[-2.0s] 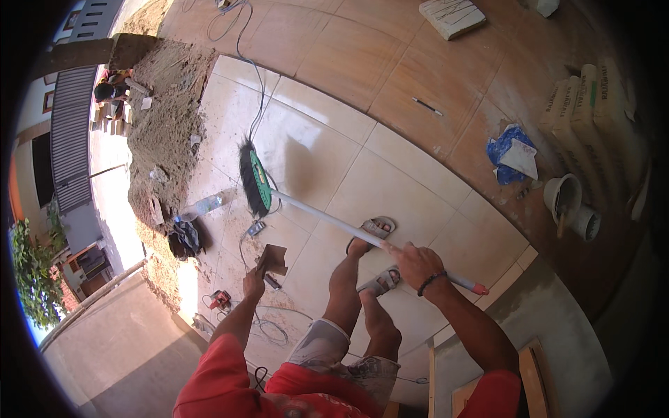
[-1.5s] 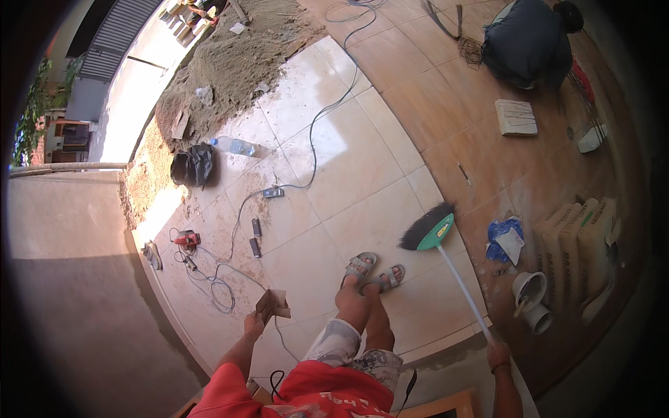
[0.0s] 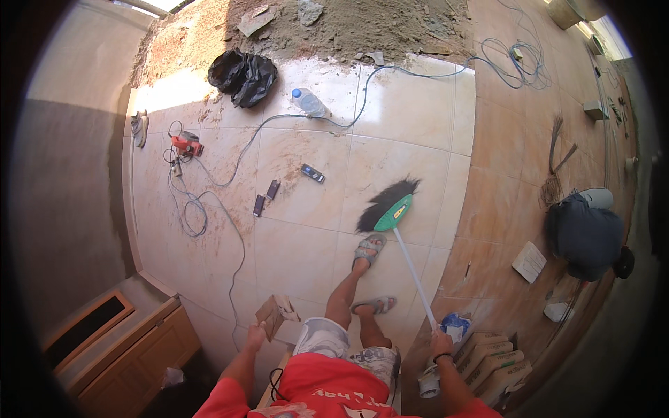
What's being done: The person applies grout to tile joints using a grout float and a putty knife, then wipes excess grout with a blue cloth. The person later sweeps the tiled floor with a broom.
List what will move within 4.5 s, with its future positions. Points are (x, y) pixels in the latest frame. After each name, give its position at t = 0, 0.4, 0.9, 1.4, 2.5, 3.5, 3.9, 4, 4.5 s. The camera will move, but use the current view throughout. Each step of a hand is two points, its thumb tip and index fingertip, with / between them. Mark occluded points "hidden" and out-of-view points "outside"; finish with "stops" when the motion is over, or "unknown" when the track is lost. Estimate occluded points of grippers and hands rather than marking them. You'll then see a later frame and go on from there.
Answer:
green broom with grey handle: (402, 246) (392, 146) (377, 236) (325, 195) (437, 258) (412, 405) (411, 397) (399, 401) (417, 389)
folded brown cardboard piece: (276, 315) (272, 313) (275, 312) (279, 306) (283, 265) (449, 268) (479, 271) (477, 274) (480, 263)
small dark mobile phone: (313, 173) (313, 173) (313, 173) (255, 142) (265, 141) stops
left hand: (263, 322)/(263, 324) (261, 320)/(260, 321) (264, 320)/(263, 323) (266, 312)/(267, 311) (269, 268)/(269, 267) (447, 269)/(439, 265) (483, 276)/(477, 265) (486, 275)/(481, 269) (490, 259)/(485, 255)
right hand: (434, 331)/(435, 322) (429, 259)/(431, 243) (418, 315)/(418, 307) (395, 297)/(392, 280) (414, 361)/(427, 348) (384, 413)/(382, 408) (394, 393)/(394, 392) (392, 388)/(390, 385) (403, 389)/(403, 386)

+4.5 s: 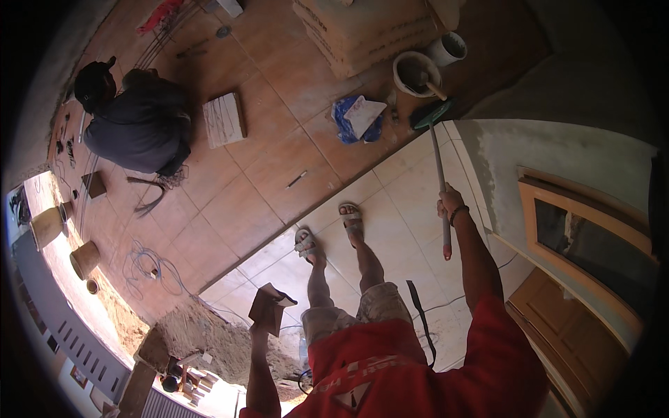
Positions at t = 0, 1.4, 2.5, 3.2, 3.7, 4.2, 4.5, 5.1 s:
green broom with grey handle: (437, 155) (371, 200) (280, 263) (318, 215) (237, 274) (258, 262) (217, 287) (182, 304)
folded brown cardboard piece: (271, 308) (260, 321) (260, 334) (257, 333) (274, 347) (294, 351) (305, 361) (306, 369)
left hand: (263, 321)/(265, 323) (254, 335)/(257, 330) (258, 348)/(263, 346) (254, 346)/(258, 340) (274, 361)/(278, 356) (295, 363)/(299, 358) (305, 373)/(309, 371) (307, 380)/(312, 377)
right hand: (440, 194)/(440, 185) (378, 246)/(381, 230) (331, 317)/(330, 300) (351, 273)/(351, 250) (290, 294)/(283, 282) (297, 275)/(289, 260) (241, 296)/(238, 284) (212, 305)/(207, 295)

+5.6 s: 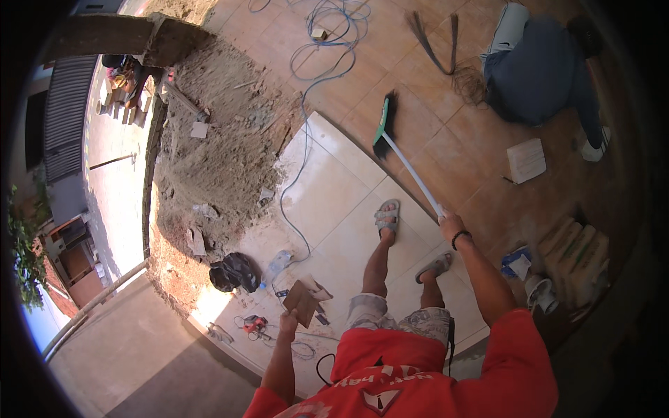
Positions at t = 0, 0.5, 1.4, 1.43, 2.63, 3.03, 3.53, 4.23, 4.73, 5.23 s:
green broom with grey handle: (401, 157) (391, 139) (435, 359) (434, 361) (448, 370) (454, 364) (468, 363) hidden hidden hidden
folded brown cardboard piece: (305, 301) (305, 290) (400, 278) (410, 283) (477, 294) (485, 317) (484, 280) (486, 206) (503, 186) (503, 186)
white plastic putty scraper: (521, 266) (521, 266) (521, 266) (521, 266) (521, 266) (521, 266) (521, 266) (522, 269) (516, 279) (514, 281)
left hand: (295, 309)/(298, 309) (291, 296)/(293, 297) (393, 293)/(389, 284) (404, 300)/(402, 289) (482, 309)/(475, 306) (487, 327)/(483, 328) (487, 285)/(483, 285) (487, 219)/(485, 218) (479, 233)/(468, 221) (443, 249)/(435, 238)
right hand: (442, 217)/(442, 206) (448, 245)/(450, 226) (415, 398)/(414, 396) (415, 399)/(414, 397) (444, 396)/(442, 395) (451, 395)/(450, 394) (472, 357)/(469, 358) (521, 283)/(519, 279) (513, 282)/(510, 282) (528, 280)/(528, 282)

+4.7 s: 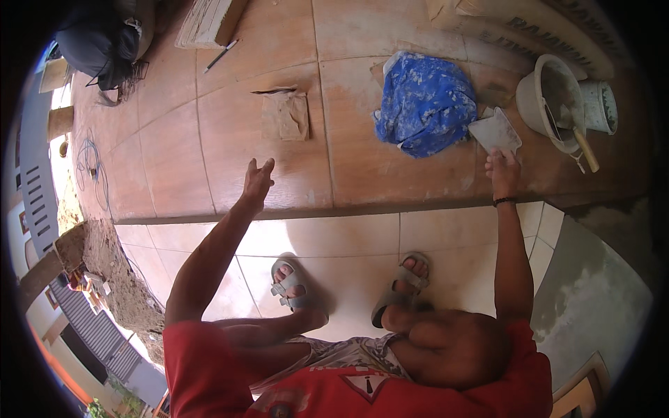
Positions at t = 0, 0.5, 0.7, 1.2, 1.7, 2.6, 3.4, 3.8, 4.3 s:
blue cloth: (424, 104) (431, 102) (388, 116) (315, 160) (245, 160) (208, 191) (199, 190) (196, 193) (187, 171)
white plastic putty scraper: (495, 133) (486, 144) (482, 150) (468, 167) stops
left hand: (272, 158)/(257, 160) (220, 247)/(215, 238) (238, 265)/(235, 257) (236, 272)/(231, 267) (217, 269)/(212, 264) (215, 256)/(203, 257) stops
right hand: (497, 147)/(495, 151) (491, 103)/(498, 106) (422, 148)/(422, 145) (308, 163)/(306, 162) (242, 156)/(238, 157) (222, 214)/(221, 215) (201, 211)/(204, 211) (217, 214)/(219, 213) (161, 156)/(160, 156)

